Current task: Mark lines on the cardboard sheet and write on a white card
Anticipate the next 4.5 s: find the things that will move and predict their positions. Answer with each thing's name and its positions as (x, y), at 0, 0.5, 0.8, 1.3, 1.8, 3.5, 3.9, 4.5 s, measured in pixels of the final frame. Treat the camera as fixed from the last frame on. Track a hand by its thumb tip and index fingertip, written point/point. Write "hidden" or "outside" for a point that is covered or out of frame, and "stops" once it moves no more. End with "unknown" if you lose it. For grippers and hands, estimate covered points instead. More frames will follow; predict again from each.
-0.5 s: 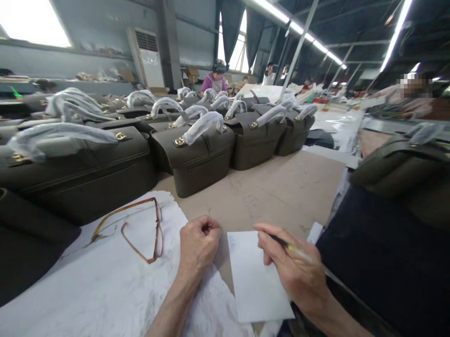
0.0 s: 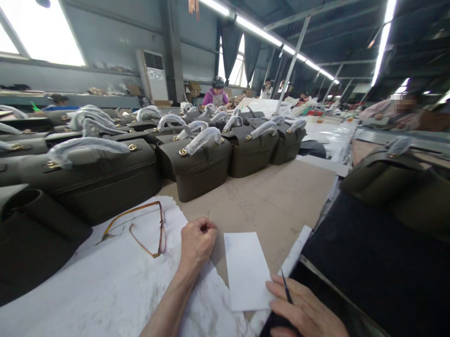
white card: (247, 271) (250, 264) (265, 257) (285, 293) (314, 289) (291, 256) stops
black pen: (283, 259) (296, 283) (325, 283) (363, 329) outside (292, 204) (290, 203) (286, 201)
brown cardboard sheet: (294, 187) (294, 187) (294, 187) (294, 187) (294, 187) (293, 181) (292, 180) (290, 179)
left hand: (213, 231)/(216, 234) (215, 230)/(216, 235) (216, 229)/(215, 234) (231, 230)/(224, 241) (313, 283)/(297, 300) (289, 261)/(282, 274) stops

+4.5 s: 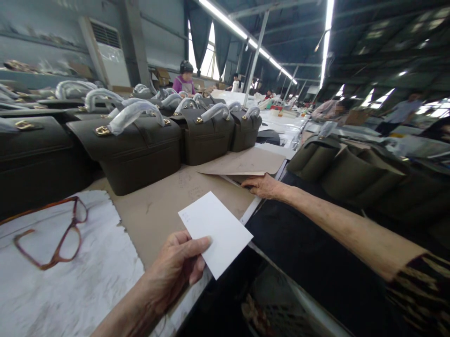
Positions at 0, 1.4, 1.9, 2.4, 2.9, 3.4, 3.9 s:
white card: (214, 233) (251, 193) (252, 193) (249, 194) (251, 192) stops
left hand: (212, 239)/(208, 252) (247, 190)/(248, 205) (232, 230)/(225, 246) (255, 218)/(246, 199) (262, 211)/(250, 196) stops
right hand: (253, 189)/(240, 189) (254, 186)/(250, 184) unknown

